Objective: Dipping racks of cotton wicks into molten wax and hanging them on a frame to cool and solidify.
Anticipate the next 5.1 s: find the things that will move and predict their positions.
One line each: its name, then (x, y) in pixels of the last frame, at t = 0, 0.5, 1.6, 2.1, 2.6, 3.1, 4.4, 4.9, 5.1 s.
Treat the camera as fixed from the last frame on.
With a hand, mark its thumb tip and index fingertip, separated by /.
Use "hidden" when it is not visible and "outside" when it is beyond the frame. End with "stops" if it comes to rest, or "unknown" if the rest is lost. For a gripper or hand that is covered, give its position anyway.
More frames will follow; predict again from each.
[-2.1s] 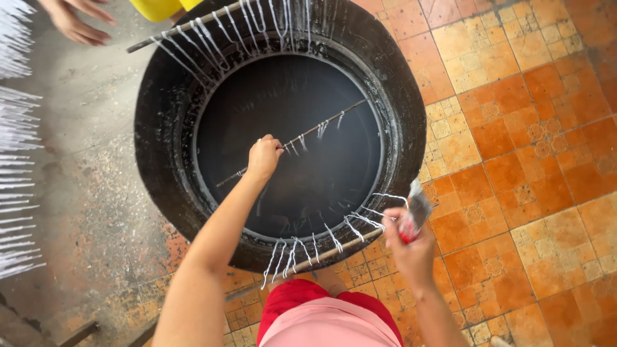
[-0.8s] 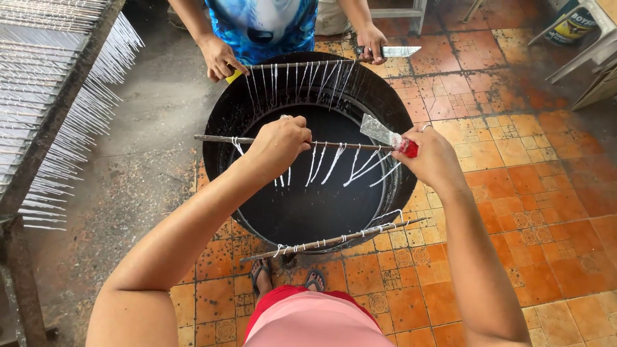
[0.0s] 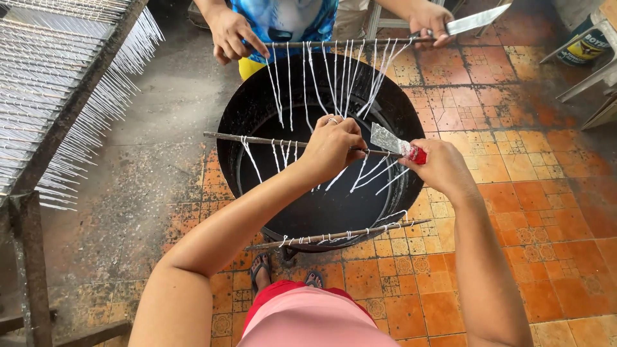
wooden rod with white wicks: (313, 146) (324, 146) (322, 143) (314, 141) (320, 142) (317, 139) (340, 119) (339, 126) (338, 128)
metal scraper with red and wooden handle: (400, 147) (410, 147) (403, 143) (404, 140) (405, 141) (402, 137) (376, 129) (372, 141) (378, 142)
left hand: (365, 157)/(362, 151) (325, 130)/(324, 125) (294, 140)/(294, 140) (263, 126)/(266, 122) (254, 133)/(263, 135) (246, 126)/(252, 114) (237, 120)/(242, 127) (242, 129)/(246, 135) (242, 131)/(247, 137)
right hand: (404, 164)/(407, 153) (415, 164)/(417, 155) (399, 157)/(413, 142) (401, 156)/(407, 159) (402, 158)/(404, 157) (398, 154)/(399, 153) (359, 136)/(364, 134) (349, 137)/(355, 142) (355, 140)/(360, 142)

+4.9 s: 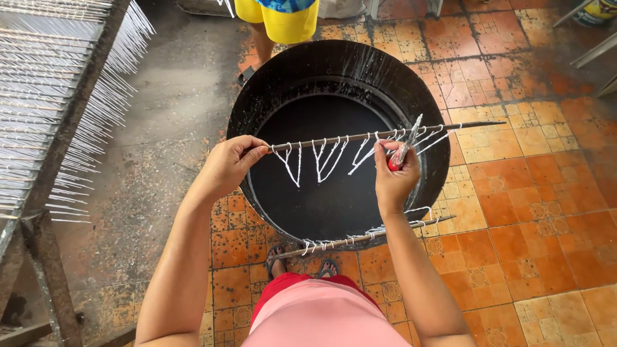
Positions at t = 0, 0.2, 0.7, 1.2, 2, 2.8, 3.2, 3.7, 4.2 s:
metal scraper with red and wooden handle: (404, 148) (409, 149) (411, 152) (399, 148) (413, 146) (416, 151) (408, 150) (410, 155) (406, 171)
right hand: (377, 144)/(385, 150) (383, 146)/(390, 149) (389, 147)/(394, 148) (378, 144)/(380, 144) (383, 147)/(384, 147) (383, 151)/(388, 147) (388, 152)/(386, 146) (389, 152)/(394, 146) (380, 162)/(381, 156)

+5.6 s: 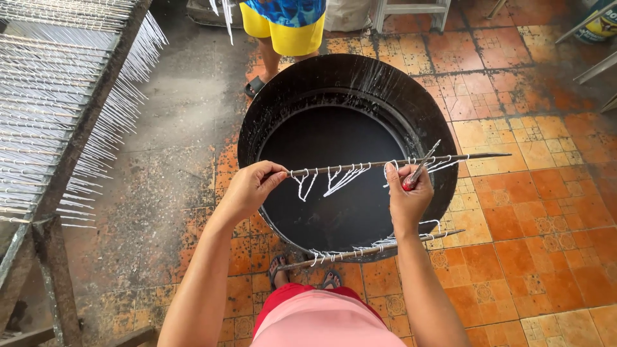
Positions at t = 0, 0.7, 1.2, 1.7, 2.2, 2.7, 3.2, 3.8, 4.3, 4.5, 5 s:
wooden rod with white wicks: (384, 163) (380, 163) (384, 161) (390, 160) (392, 159) (392, 157) (392, 144) (387, 120) (380, 110) (381, 115) (389, 113)
metal scraper with red and wooden handle: (418, 171) (410, 164) (419, 167) (397, 189) (414, 190) (406, 192) (404, 178) (366, 174) (391, 153) (377, 141) (356, 188)
left hand: (285, 174)/(288, 175) (283, 173)/(287, 176) (285, 168)/(288, 171) (289, 168)/(294, 172) (287, 169)/(292, 173) (286, 169)/(289, 172) (278, 164)/(283, 166) (264, 145)/(269, 146) stops
right hand: (392, 166)/(400, 175) (375, 164)/(396, 168) (399, 164)/(401, 162) (380, 182)/(380, 168) (393, 184)/(394, 165) (390, 185)/(395, 165) (394, 187)/(393, 190) (366, 181)/(370, 186) (387, 167)/(387, 169) (374, 152)/(379, 153) (357, 195)/(366, 197)

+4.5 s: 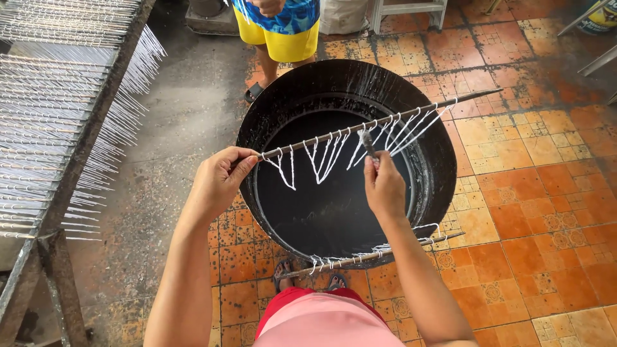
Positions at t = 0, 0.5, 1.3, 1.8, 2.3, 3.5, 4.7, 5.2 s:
wooden rod with white wicks: (368, 124) (375, 123) (374, 125) (372, 128) (366, 134) (366, 131) (372, 138) (378, 134)
metal scraper with red and wooden handle: (369, 148) (353, 194) (377, 177) (409, 175) (384, 187) (371, 176) (448, 160) (362, 178)
left hand: (251, 157)/(257, 158) (251, 157)/(257, 159) (250, 159)/(257, 161) (248, 163)/(252, 165) (245, 170)/(251, 169) (240, 169)/(247, 170) (247, 171)/(253, 170) (247, 173)/(255, 171)
right hand: (366, 160)/(372, 160) (354, 201)/(363, 203) (378, 187)/(382, 192) (404, 191)/(411, 189) (375, 207)/(385, 213) (371, 188)/(377, 186) (418, 165)/(426, 129) (359, 194)/(359, 194)

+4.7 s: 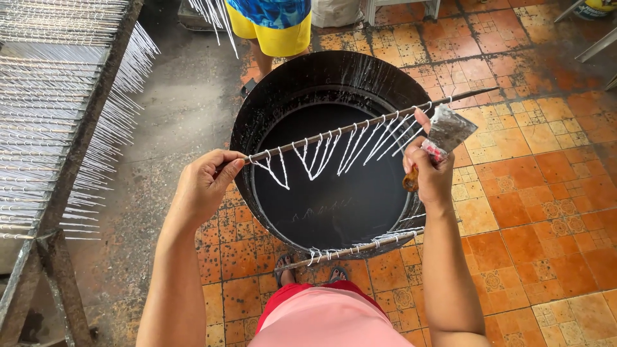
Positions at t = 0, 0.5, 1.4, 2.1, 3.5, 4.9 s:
wooden rod with white wicks: (362, 124) (368, 119) (371, 111) (372, 112) (379, 126) (365, 139)
metal scraper with red and wooden handle: (439, 145) (355, 166) (333, 193) (322, 204) (416, 161) (389, 158)
left hand: (238, 160)/(244, 160) (238, 162)/(246, 161) (238, 158)/(245, 159) (239, 159)/(246, 159) (252, 164)/(259, 166) (253, 174)/(258, 176)
right hand: (410, 150)/(417, 115) (352, 182)/(352, 183) (337, 210)/(345, 207) (330, 214)/(338, 214) (392, 163)/(381, 160) (366, 163)/(362, 138)

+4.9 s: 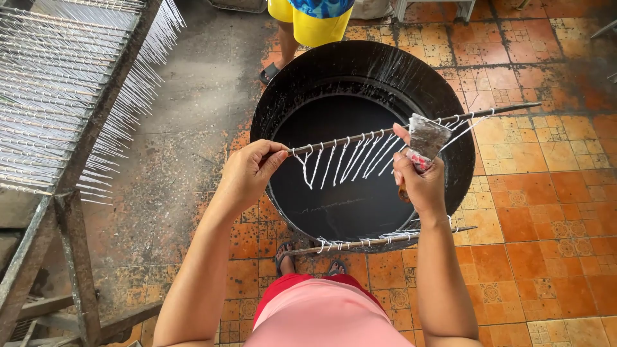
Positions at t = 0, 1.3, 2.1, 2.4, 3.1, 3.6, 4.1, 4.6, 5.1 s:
wooden rod with white wicks: (401, 129) (415, 111) (417, 98) (422, 92) (438, 98) (451, 99) (447, 100) (401, 101) (104, 224)
metal scraper with red and wooden handle: (420, 152) (370, 174) (350, 172) (330, 185) (338, 175) (329, 194) (438, 162) (405, 179) (330, 139)
left hand: (283, 152)/(287, 155) (284, 141)/(289, 145) (286, 134)/(293, 138) (291, 127)/(296, 132) (308, 131)/(311, 134) (315, 132)/(317, 134) (304, 138)/(306, 140) (243, 178)/(248, 175) outside
right hand: (396, 154)/(394, 128) (361, 186)/(359, 189) (347, 181)/(342, 180) (331, 191)/(336, 191) (332, 175)/(337, 179) (335, 204)/(342, 205) (429, 173)/(434, 173) (408, 197)/(414, 195) (312, 116)/(320, 130)

